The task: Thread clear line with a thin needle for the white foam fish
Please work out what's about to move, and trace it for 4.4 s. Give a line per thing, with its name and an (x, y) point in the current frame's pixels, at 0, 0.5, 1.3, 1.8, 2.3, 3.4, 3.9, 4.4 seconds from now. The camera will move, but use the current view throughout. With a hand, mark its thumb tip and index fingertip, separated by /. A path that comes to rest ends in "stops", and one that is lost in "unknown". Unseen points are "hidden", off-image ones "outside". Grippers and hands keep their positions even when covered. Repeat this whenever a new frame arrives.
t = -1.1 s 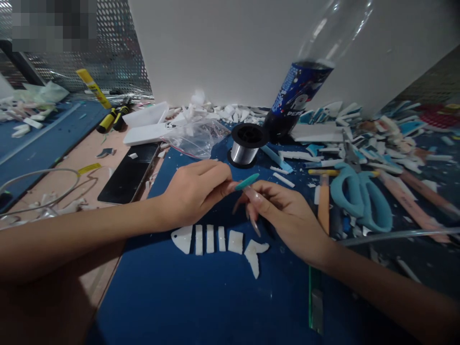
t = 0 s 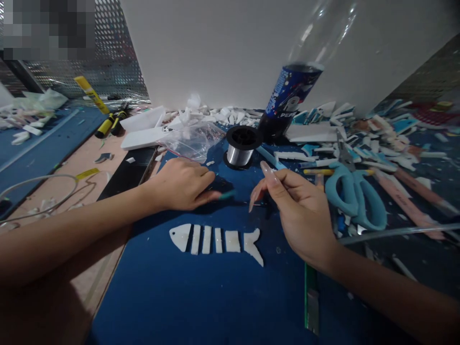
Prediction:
left hand: (224, 196)/(202, 186) (206, 174)/(187, 183) (189, 177)/(184, 184) (211, 180)/(201, 179) (217, 184)/(204, 178) (224, 183)/(215, 186) (230, 185)/(217, 186) (227, 185)/(222, 189)
right hand: (264, 172)/(260, 196) (266, 171)/(260, 197) (266, 172)/(262, 198) (266, 174)/(264, 198) (266, 174)/(264, 199) stops

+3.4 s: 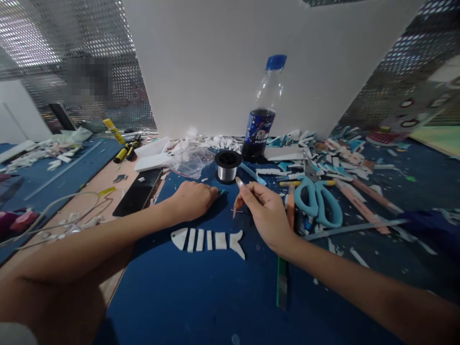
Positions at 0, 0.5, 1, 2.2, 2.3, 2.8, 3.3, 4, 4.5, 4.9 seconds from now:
clear plastic zip bag: (193, 160) (193, 160) (193, 160) (193, 160) (193, 159) (192, 155) (195, 152) (199, 149) (191, 156) (191, 156)
left hand: (214, 195)/(208, 198) (219, 196)/(210, 198) (216, 196)/(213, 200) (173, 161)/(171, 168) unknown

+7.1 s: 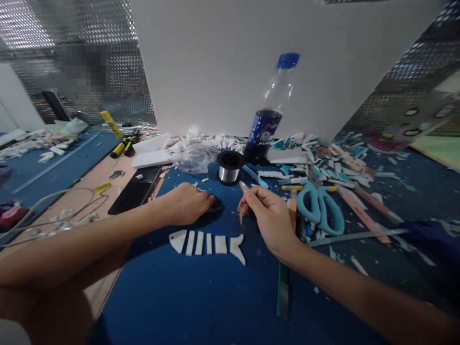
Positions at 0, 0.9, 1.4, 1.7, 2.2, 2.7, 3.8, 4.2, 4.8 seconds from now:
clear plastic zip bag: (195, 156) (195, 156) (195, 156) (195, 156) (195, 156) (200, 157) (199, 151) (199, 147) (197, 154)
left hand: (209, 207)/(205, 204) (220, 199)/(218, 196) (218, 201)/(220, 200) (217, 203)/(219, 203) (215, 201)/(216, 202) (185, 161)/(189, 162) (183, 156)/(188, 158) (183, 150)/(185, 153) (214, 186)/(208, 182)

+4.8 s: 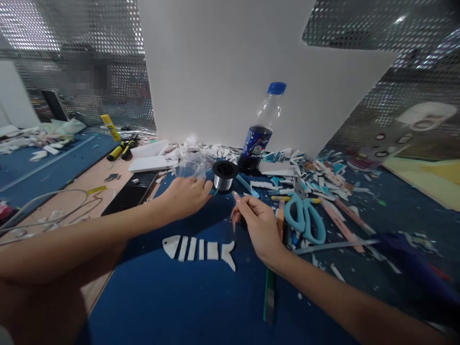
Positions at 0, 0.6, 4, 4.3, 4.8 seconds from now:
left hand: (208, 192)/(202, 189) (182, 174)/(188, 174) unknown

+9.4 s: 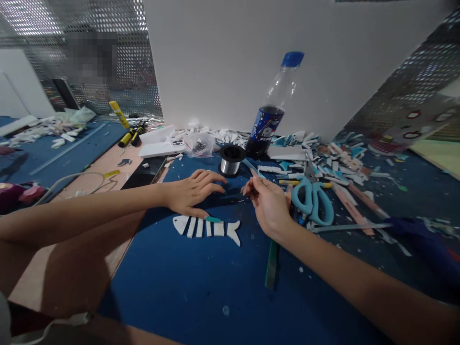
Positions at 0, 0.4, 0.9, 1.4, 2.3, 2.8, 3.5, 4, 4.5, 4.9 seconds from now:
clear plastic zip bag: (199, 145) (199, 145) (199, 145) (199, 145) (199, 145) (205, 142) (209, 143) (210, 142) (208, 141) (206, 140)
left hand: (212, 218)/(223, 192) (215, 205)/(222, 186) (213, 213)/(221, 192) (215, 209)/(221, 188) (190, 150)/(193, 147) (197, 141)/(203, 142) (205, 147)/(202, 145) (203, 148)/(201, 144) unknown

